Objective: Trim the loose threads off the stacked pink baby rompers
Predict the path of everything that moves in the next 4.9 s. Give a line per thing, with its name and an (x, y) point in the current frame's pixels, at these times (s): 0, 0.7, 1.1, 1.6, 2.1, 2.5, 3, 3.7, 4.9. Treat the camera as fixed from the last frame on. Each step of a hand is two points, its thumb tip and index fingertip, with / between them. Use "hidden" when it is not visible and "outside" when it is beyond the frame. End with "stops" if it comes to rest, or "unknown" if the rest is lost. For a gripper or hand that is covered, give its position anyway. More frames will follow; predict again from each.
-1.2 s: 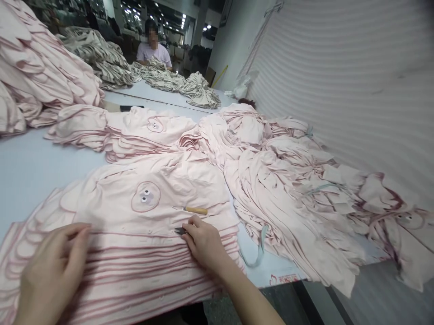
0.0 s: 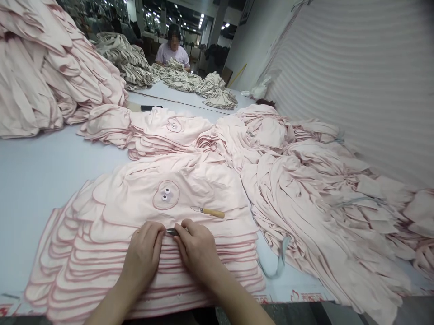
small metal thread snips: (172, 232) (153, 226) (161, 225) (231, 220) (228, 238) (190, 239) (188, 237) (196, 234) (191, 236)
left hand: (163, 232)/(166, 234) (136, 232)/(137, 230) (124, 241)/(130, 233) (132, 212)/(136, 212) (141, 217)/(141, 209) (151, 229)/(152, 225) (147, 238)/(149, 231) (171, 244)/(177, 240) (159, 236)/(165, 233)
right hand: (178, 235)/(175, 230) (157, 229)/(156, 222) (163, 231)/(161, 223) (235, 225)/(232, 223) (233, 241)/(229, 238) (196, 242)/(194, 243) (195, 239)/(192, 240) (199, 236)/(196, 231) (195, 237)/(193, 236)

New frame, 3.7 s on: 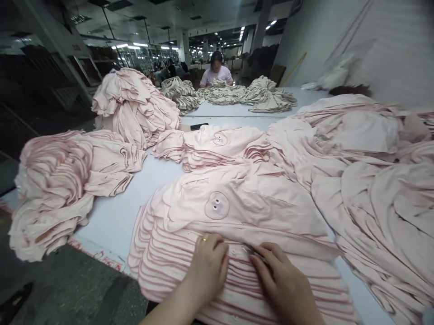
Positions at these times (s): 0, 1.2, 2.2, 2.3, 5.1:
small metal thread snips: (250, 250) (244, 251) (217, 241) (215, 242) (294, 262)
left hand: (222, 253)/(228, 251) (212, 242)/(217, 240) (183, 232)/(187, 226) (182, 233)/(186, 227) (183, 209)/(182, 205)
right hand: (253, 253)/(249, 247) (249, 253)/(246, 252) (222, 246)/(218, 243) (220, 246)/(217, 243) (302, 265)/(296, 265)

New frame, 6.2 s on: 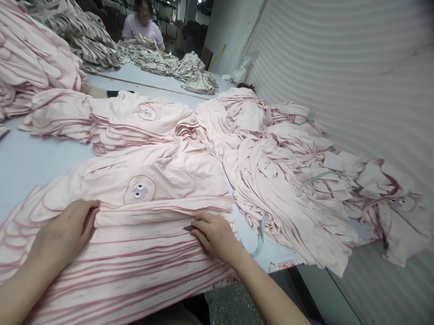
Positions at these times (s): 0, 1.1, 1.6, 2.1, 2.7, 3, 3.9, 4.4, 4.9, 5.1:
small metal thread snips: (189, 228) (166, 231) (155, 232) (135, 235) (102, 238) (109, 238) (225, 220) (211, 236) (191, 242) (181, 241)
left hand: (96, 211)/(96, 205) (86, 220)/(97, 217) (87, 237)/(98, 220) (91, 241)/(102, 234) (82, 240)/(91, 242) (79, 250)/(93, 243) unknown
right hand: (193, 229)/(191, 227) (169, 233)/(167, 231) (158, 232)/(156, 231) (139, 235)/(138, 234) (106, 242)/(107, 242) (113, 243)/(114, 239) (224, 222)/(221, 216) (214, 238)/(212, 238) (196, 244)/(195, 243) (185, 244)/(185, 245)

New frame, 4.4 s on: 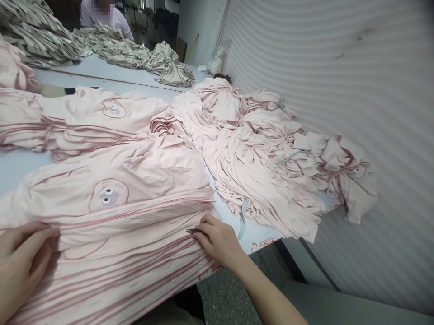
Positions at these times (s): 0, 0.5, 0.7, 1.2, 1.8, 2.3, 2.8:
small metal thread snips: (193, 231) (172, 241) (162, 242) (144, 248) (144, 248) (142, 251) (100, 261)
right hand: (196, 232)/(194, 233) (176, 242)/(176, 241) (165, 244)/(166, 245) (146, 250)/(147, 253) (144, 250)/(144, 251) (145, 254)/(142, 251) (103, 265)/(105, 263)

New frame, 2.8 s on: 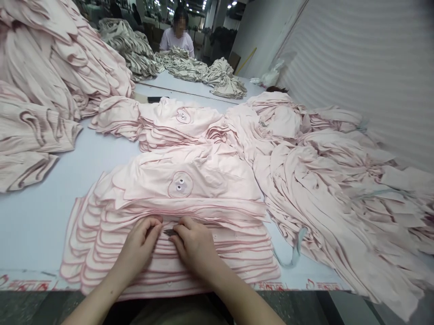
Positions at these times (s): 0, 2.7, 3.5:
small metal thread snips: (170, 232) (225, 240) (172, 242)
left hand: (163, 224)/(162, 229) (138, 221)/(139, 216) (135, 235)/(139, 224)
right hand: (173, 235)/(173, 235) (232, 243)/(229, 241) (175, 244)/(174, 243)

